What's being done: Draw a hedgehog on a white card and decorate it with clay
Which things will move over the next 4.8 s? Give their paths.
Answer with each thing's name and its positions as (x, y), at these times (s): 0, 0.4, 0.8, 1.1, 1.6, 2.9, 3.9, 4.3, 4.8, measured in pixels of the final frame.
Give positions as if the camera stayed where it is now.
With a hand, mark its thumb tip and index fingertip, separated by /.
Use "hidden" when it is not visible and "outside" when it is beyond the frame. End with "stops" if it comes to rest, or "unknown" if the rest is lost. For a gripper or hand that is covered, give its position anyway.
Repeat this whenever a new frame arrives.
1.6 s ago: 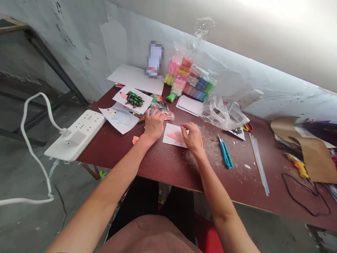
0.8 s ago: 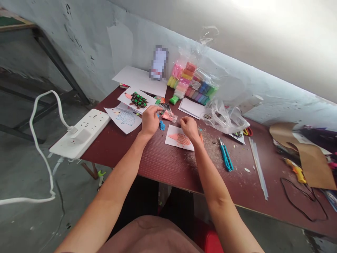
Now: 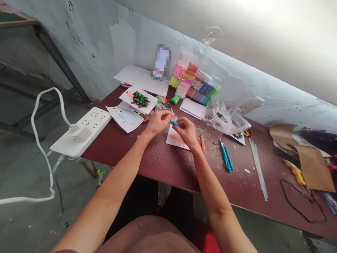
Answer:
small piece of blue clay: (174, 123) (182, 122) (183, 124) (184, 125) (186, 127) (189, 131) (186, 127) (185, 127) (187, 130)
left hand: (172, 115)/(172, 118) (184, 117)/(183, 121) (186, 121)/(185, 121) (186, 121)/(186, 124) (191, 129)/(192, 128) (193, 128)/(190, 131) (192, 128)/(186, 127) (190, 128)/(186, 125) (192, 130)/(187, 130)
right hand: (172, 126)/(174, 124) (181, 123)/(182, 123) (184, 124)/(184, 126) (186, 124)/(185, 125) stops

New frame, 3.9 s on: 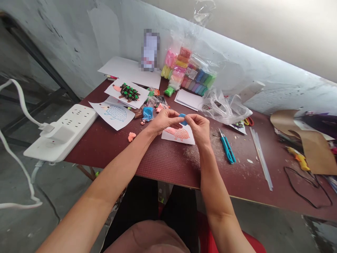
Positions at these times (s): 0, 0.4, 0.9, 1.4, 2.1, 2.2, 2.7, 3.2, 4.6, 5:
left hand: (188, 120)/(183, 120) (186, 119)/(183, 117) (189, 122)/(184, 122) (185, 118)/(183, 119) (186, 119)/(181, 118) (187, 119)/(182, 118) (186, 117)/(183, 118) (185, 112)/(183, 115) (185, 117)/(184, 117) (185, 116)/(183, 117)
right hand: (185, 115)/(184, 119) (183, 116)/(184, 119) (184, 116)/(183, 117) (185, 114)/(184, 114) (183, 116)/(181, 117) (183, 116)/(181, 115) (183, 116)/(180, 114) (182, 116)/(179, 111) (184, 114)/(184, 121) (183, 115)/(184, 119)

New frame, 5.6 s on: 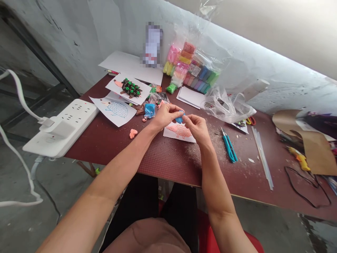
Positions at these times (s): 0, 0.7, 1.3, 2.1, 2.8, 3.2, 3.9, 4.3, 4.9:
small piece of blue clay: (179, 119) (184, 116) (184, 118) (187, 114) (186, 117) (185, 117) (186, 117) (187, 118) (184, 122)
left hand: (185, 113)/(185, 114) (184, 116)/(183, 118) (185, 117)/(181, 115) (189, 118)/(183, 120) (187, 121)/(185, 123) (187, 121)/(186, 121) (190, 122)/(187, 119) (189, 117)/(186, 118) (188, 119)/(186, 119)
right hand: (181, 115)/(181, 123) (178, 121)/(183, 118) (180, 120)/(185, 122) (185, 114)/(186, 119) (186, 114)/(185, 116) (187, 114)/(183, 118) (188, 118)/(189, 122) (183, 121)/(187, 126) (184, 124)/(187, 127)

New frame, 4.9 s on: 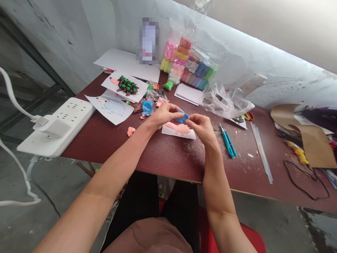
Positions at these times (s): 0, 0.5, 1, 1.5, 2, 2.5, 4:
small piece of blue clay: (183, 118) (183, 119) (181, 120) (162, 98) (151, 98) hidden (162, 111)
plastic packet of blue clay: (147, 108) (147, 108) (147, 108) (155, 106) (163, 104) (171, 103) (174, 104)
left hand: (186, 115)/(184, 116) (186, 119)/(186, 118) (186, 119)/(184, 117) (168, 86)/(163, 93) (161, 82)/(158, 87) (171, 100)/(168, 93) (171, 103)/(174, 100)
right hand: (183, 120)/(185, 124) (186, 115)/(186, 119) (184, 116)/(183, 118) (161, 114)/(159, 117) (151, 107)/(152, 110) (170, 107)/(175, 105) (180, 111)/(179, 112)

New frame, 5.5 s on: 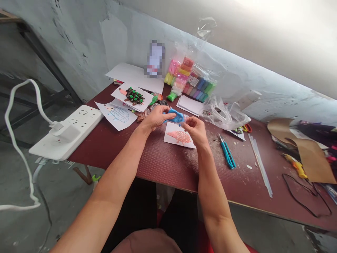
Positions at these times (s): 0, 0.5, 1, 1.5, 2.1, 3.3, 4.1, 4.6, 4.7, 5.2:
small piece of blue clay: (165, 122) (165, 121) (166, 124) hidden hidden hidden hidden (181, 123) stops
plastic packet of blue clay: (176, 117) (176, 116) (176, 118) (175, 118) (177, 118) (160, 109) (154, 114) stops
left hand: (177, 117)/(173, 116) (177, 115)/(172, 115) (177, 117)/(175, 117) (179, 118)/(174, 117) (177, 118)/(176, 116) (167, 105)/(167, 111) (179, 110)/(178, 121) (186, 121)/(178, 120) (185, 121)/(176, 119) (185, 121)/(181, 120)
right hand: (179, 123)/(184, 123) (180, 121)/(182, 117) (179, 123)/(177, 123) (178, 122)/(181, 126) (184, 116)/(186, 117) (187, 117)/(189, 120) (173, 123)/(173, 131) (183, 120)/(184, 122) (183, 120)/(184, 122) (181, 121)/(183, 119)

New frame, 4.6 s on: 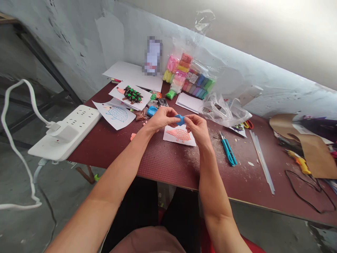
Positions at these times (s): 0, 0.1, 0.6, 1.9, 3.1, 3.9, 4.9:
left hand: (185, 119)/(177, 118) (184, 118)/(175, 117) (184, 118)/(181, 118) (188, 120)/(183, 121) (187, 124)/(182, 120) (185, 127)/(182, 120) (186, 121)/(184, 121)

